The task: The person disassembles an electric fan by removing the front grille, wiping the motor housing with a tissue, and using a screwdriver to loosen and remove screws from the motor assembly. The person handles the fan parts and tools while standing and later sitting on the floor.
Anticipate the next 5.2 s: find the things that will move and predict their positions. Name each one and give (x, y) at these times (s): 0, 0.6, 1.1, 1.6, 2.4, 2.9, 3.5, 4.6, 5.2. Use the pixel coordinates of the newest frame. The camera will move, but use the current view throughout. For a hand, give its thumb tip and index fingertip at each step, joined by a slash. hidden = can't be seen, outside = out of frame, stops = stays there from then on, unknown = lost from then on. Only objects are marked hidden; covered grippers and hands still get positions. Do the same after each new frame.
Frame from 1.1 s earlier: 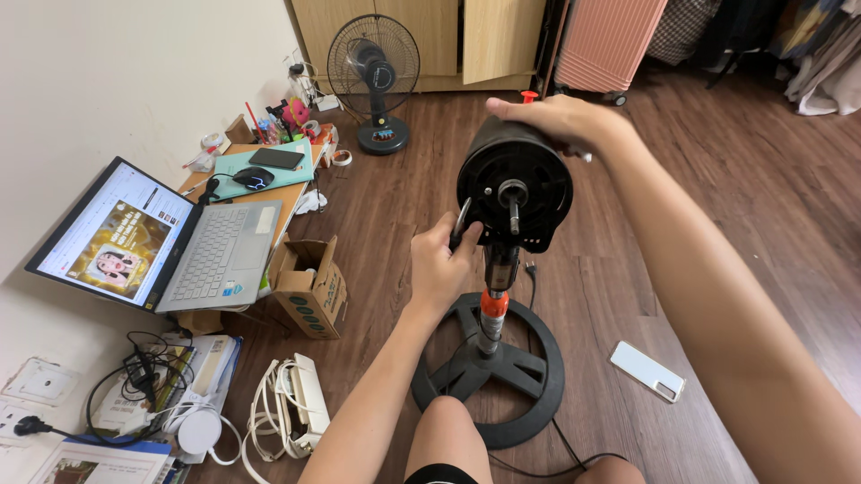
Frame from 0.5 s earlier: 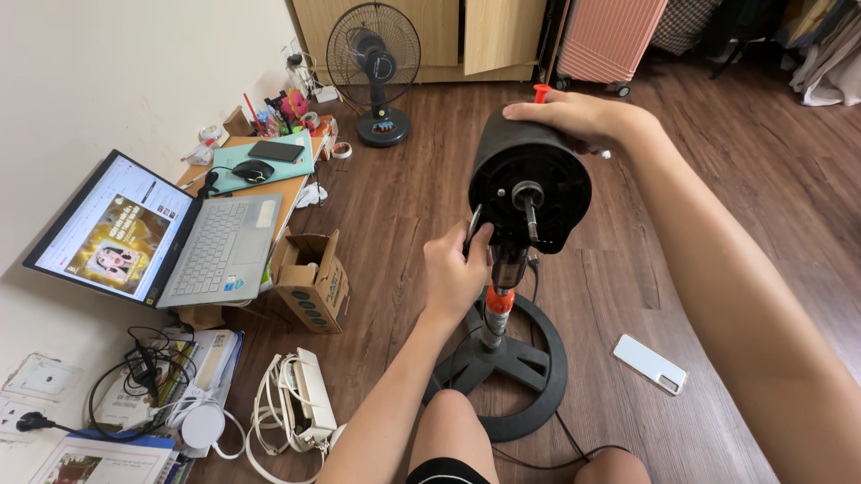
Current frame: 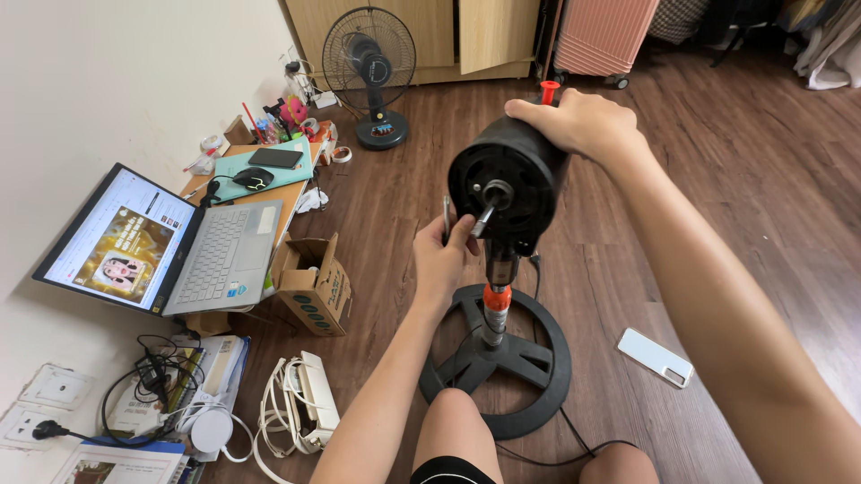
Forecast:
black pedestal fan with bare motor housing: (510, 179) (506, 190) (504, 175) (488, 172) (501, 181) (499, 187) (498, 181) (501, 183) (519, 191)
black-handled screwdriver: (447, 225) (428, 255) (408, 257) (433, 253) (420, 247) (423, 255) (423, 254) (469, 264) (451, 250)
left hand: (468, 215)/(474, 231) (439, 218)/(448, 227) (421, 239)/(431, 239) (494, 243)/(408, 189) (474, 263)/(416, 179) (460, 269)/(417, 198) (457, 259)/(418, 197) (505, 269)/(430, 220) (460, 257)/(452, 233)
right hand: (509, 110)/(560, 130) (526, 137)/(592, 155) (557, 119)/(585, 134) (548, 80)/(509, 114) (573, 102)/(533, 131) (574, 108)/(545, 134) (583, 101)/(543, 139) (556, 138)/(554, 132) (544, 206)/(567, 160)

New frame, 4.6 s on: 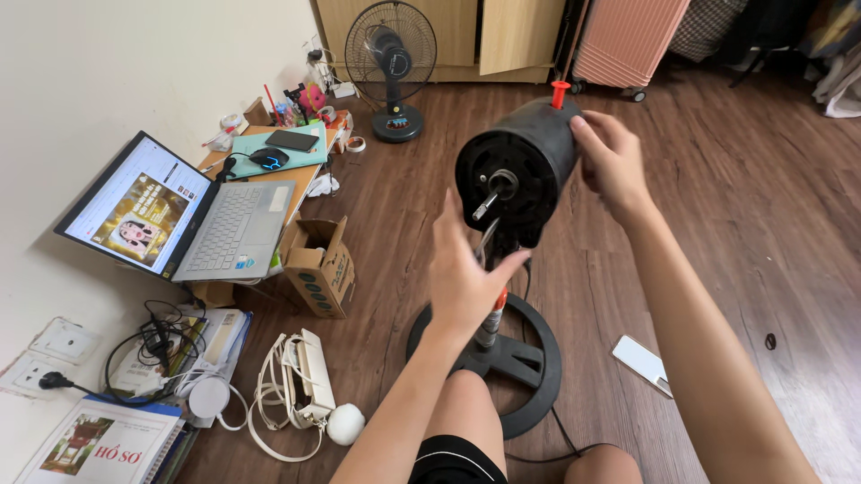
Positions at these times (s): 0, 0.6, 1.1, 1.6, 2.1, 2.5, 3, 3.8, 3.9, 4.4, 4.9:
black pedestal fan with bare motor housing: (519, 168) (537, 173) (537, 171) (537, 169) (541, 159) (536, 147) (553, 137) (549, 127) (547, 125) (548, 129) (555, 127)
black-handled screwdriver: (483, 247) (465, 230) (481, 218) (485, 204) (480, 191) (463, 196) (484, 169) (467, 169) (465, 166) (475, 171) (469, 183)
crumpled white tissue: hidden hidden hidden hidden hidden hidden (499, 236) (492, 211) (489, 211) (496, 224) (499, 214)
left hand: (519, 254)/(445, 201) (474, 238)/(467, 214) (482, 232)/(477, 210) (482, 227)/(472, 207) (476, 199)/(459, 197) (463, 178)/(465, 180) (477, 161)/(468, 168) (469, 171)/(452, 178) (468, 169)/(452, 178) (478, 179)/(458, 181) (479, 165)/(479, 185)
right hand: (579, 122)/(576, 116) (563, 189)/(590, 142) (563, 190)/(590, 147) (558, 189)/(586, 144) (565, 179)/(592, 135) (556, 196)/(584, 165) (515, 194)/(497, 190) (509, 166)/(486, 145) (510, 167)/(489, 149) (519, 165)/(490, 142) (523, 151)/(499, 135)

